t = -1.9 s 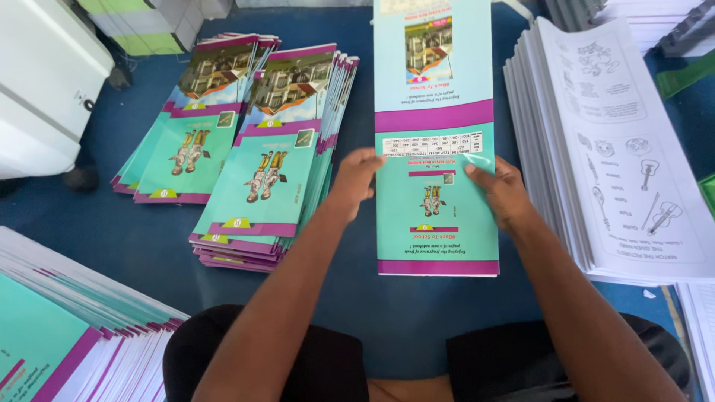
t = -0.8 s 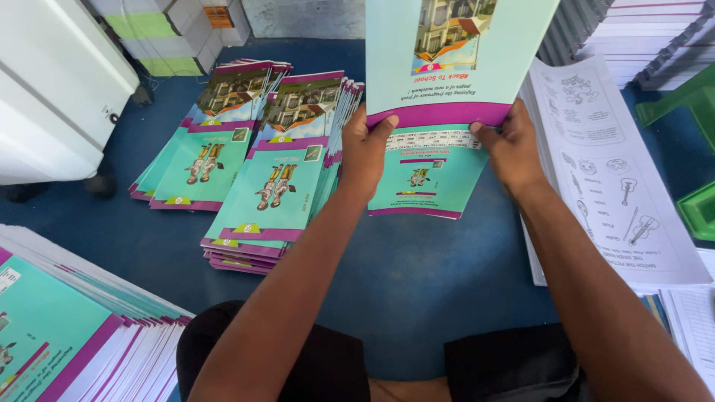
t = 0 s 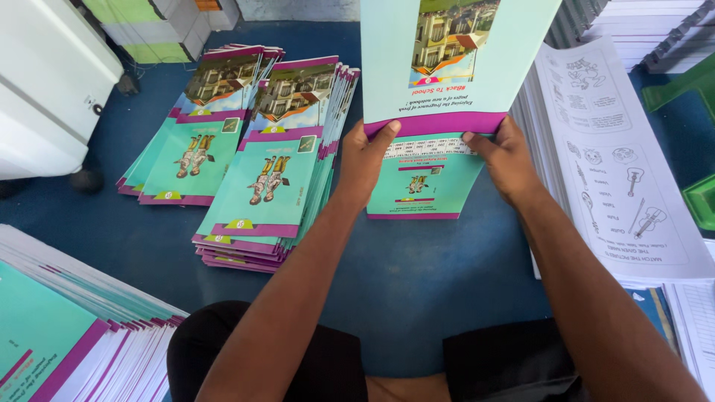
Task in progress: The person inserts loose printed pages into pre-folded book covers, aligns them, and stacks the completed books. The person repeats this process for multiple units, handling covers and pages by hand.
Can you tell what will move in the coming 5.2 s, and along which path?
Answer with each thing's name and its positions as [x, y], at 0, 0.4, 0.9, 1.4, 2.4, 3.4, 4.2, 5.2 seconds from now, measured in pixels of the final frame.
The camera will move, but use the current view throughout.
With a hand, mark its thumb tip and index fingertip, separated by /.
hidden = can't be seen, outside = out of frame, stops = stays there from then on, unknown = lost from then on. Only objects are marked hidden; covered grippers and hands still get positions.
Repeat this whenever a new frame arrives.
teal and purple book with inserted pages: [433, 125] [430, 123] [359, 66] [195, 73] outside outside outside outside
left hand: [395, 125]/[395, 116] [391, 121]/[393, 116] [306, 63]/[306, 59] [85, 48]/[86, 50] outside outside outside outside
right hand: [465, 136]/[471, 115] [461, 140]/[465, 118] [422, 166]/[416, 150] [294, 169]/[287, 147] [6, 303]/outside [36, 335]/[47, 311] [19, 341]/[29, 310] [135, 227]/[155, 228]

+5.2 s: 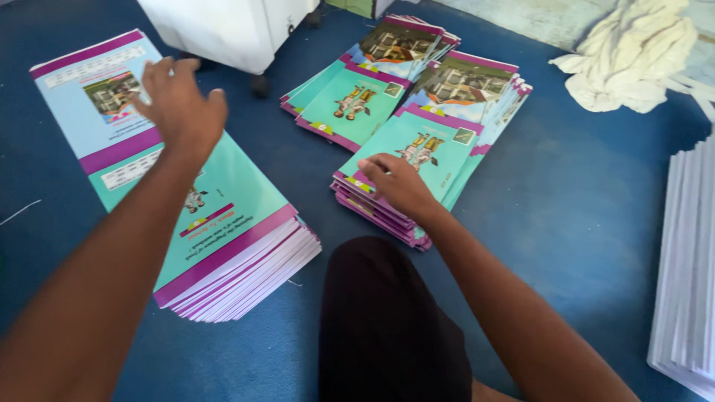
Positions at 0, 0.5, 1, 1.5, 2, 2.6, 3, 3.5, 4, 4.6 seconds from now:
teal and purple folded book cover: [442, 119] [442, 119] [442, 119] [442, 119] [442, 119] [456, 125] [519, 131] [651, 154] [564, 200] [564, 203]
left hand: [218, 96]/[192, 65] [386, 100]/[377, 95] [462, 181]/[456, 182] [470, 188]/[456, 194] [473, 200]/[459, 174] [474, 185]/[473, 168] [531, 182]/[527, 164] [599, 192]/[599, 184] [544, 221]/[552, 226] [510, 254]/[511, 252]
right hand: [361, 163]/[362, 170] [467, 193]/[463, 200] [550, 245]/[542, 250] [593, 279]/[580, 280] [591, 281]/[578, 282] [594, 280]/[579, 281] [595, 279]/[581, 281] [610, 278]/[588, 279] [601, 287]/[593, 282] [606, 292]/[608, 284]

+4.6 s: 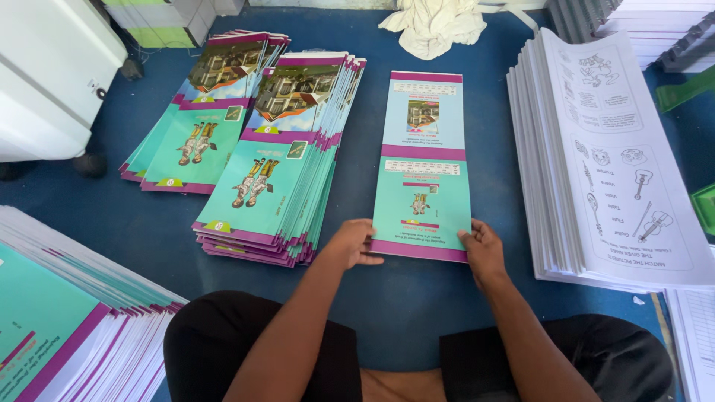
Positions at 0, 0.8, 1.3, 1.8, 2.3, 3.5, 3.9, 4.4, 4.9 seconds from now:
teal and purple folded book cover: [423, 154] [436, 152] [440, 154] [442, 149] [429, 143] [413, 165] [401, 162] stops
left hand: [373, 231]/[378, 226] [386, 235]/[384, 213] [395, 245]/[392, 221] [398, 250]/[392, 234] [404, 222]/[404, 225] [378, 191]/[383, 190] [349, 188]/[342, 172] [328, 205]/[315, 172] [331, 205]/[316, 175]
right hand: [460, 231]/[464, 221] [467, 228]/[479, 216] [477, 230]/[488, 215] [478, 220]/[482, 204] [438, 211]/[443, 183] [403, 234]/[412, 209] [413, 248]/[422, 222] [419, 251]/[429, 226] [424, 252]/[433, 227]

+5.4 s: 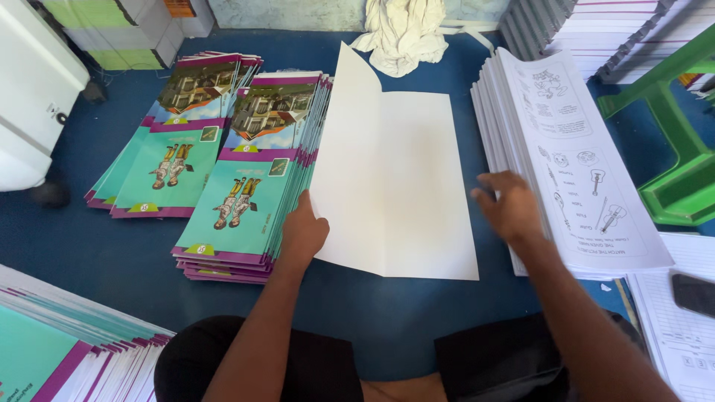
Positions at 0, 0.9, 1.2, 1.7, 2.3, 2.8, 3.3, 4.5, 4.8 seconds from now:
bundle of white printed pages: [567, 147] [569, 146] [563, 150] [556, 153] [546, 153] [545, 155] [544, 154] [538, 152] [537, 151]
right hand: [477, 195]/[483, 180] [542, 187]/[550, 179] [528, 189]/[532, 184] [557, 202]/[614, 213] [550, 202]/[592, 214] [550, 205]/[577, 213] [559, 206]/[584, 214] [542, 202]/[575, 213] [541, 203]/[581, 212]

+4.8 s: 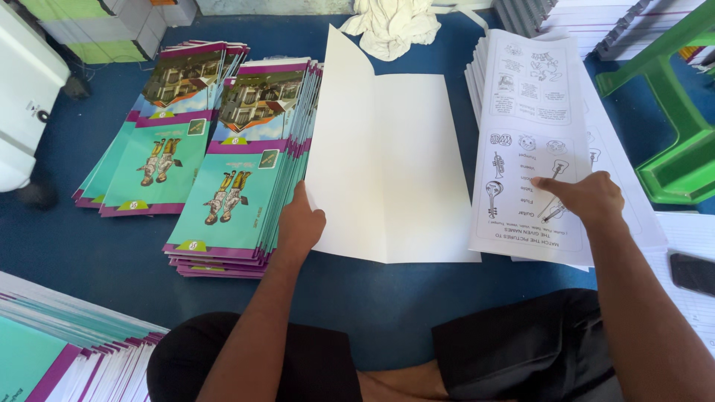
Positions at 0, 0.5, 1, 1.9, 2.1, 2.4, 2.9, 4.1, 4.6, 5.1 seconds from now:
teal and purple folded book cover: [380, 164] [381, 164] [382, 164] [383, 165] [396, 157] [396, 157] [396, 157] [396, 157] [396, 157] [387, 157]
bundle of white printed pages: [531, 135] [530, 136] [525, 134] [524, 134] [522, 133] [520, 131] [524, 129] [489, 130] [479, 134] [469, 146]
left hand: [315, 212]/[297, 181] [316, 214]/[297, 183] [317, 213]/[297, 182] [342, 207]/[354, 182] [382, 222]/[388, 206] [434, 208]/[429, 211] [469, 190]/[471, 196] [431, 190]/[438, 189] [416, 196]/[423, 197] [403, 198]/[407, 176]
right hand: [535, 188]/[577, 197] [535, 188]/[571, 197] [546, 182]/[594, 176] [516, 189]/[561, 184] [514, 189]/[554, 182] [514, 186]/[552, 181] [517, 183]/[553, 182] [512, 184]/[533, 217] [503, 192]/[501, 197] [495, 196]/[500, 186]

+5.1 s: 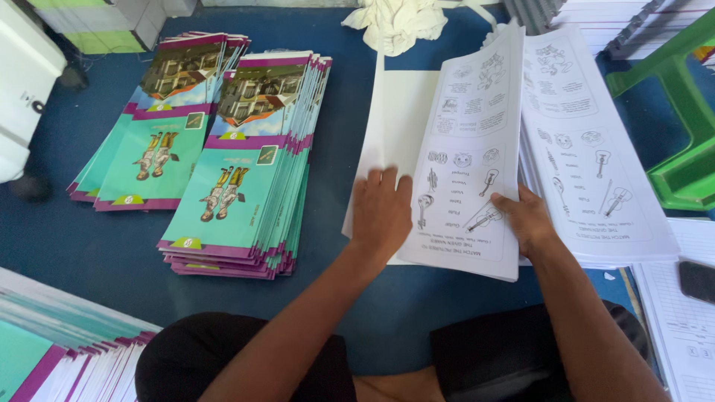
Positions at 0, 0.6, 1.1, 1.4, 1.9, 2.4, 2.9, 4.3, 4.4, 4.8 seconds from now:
teal and purple folded book cover: [383, 156] [375, 169] [360, 157] [357, 156] [378, 133] [403, 147] [402, 146] [409, 161] [411, 159] [407, 154]
bundle of white printed pages: [470, 145] [436, 152] [417, 151] [415, 152] [437, 151] [427, 271] [431, 270] [439, 278] [440, 280] hidden
left hand: [401, 198]/[406, 175] [347, 192]/[343, 157] [362, 193]/[356, 163] [366, 195]/[360, 166] [399, 189]/[391, 185] [362, 214]/[358, 205] [366, 208]/[372, 200] [374, 223]/[373, 216] [375, 223]/[377, 217] [362, 195]/[368, 195]
right hand: [495, 198]/[500, 187] [465, 196]/[464, 187] [439, 193]/[439, 184] [435, 193]/[436, 188] [433, 194]/[433, 187] [437, 198]/[437, 191] [443, 195]/[440, 193] [439, 200]/[437, 195] [441, 198]/[439, 189] [442, 198]/[442, 182]

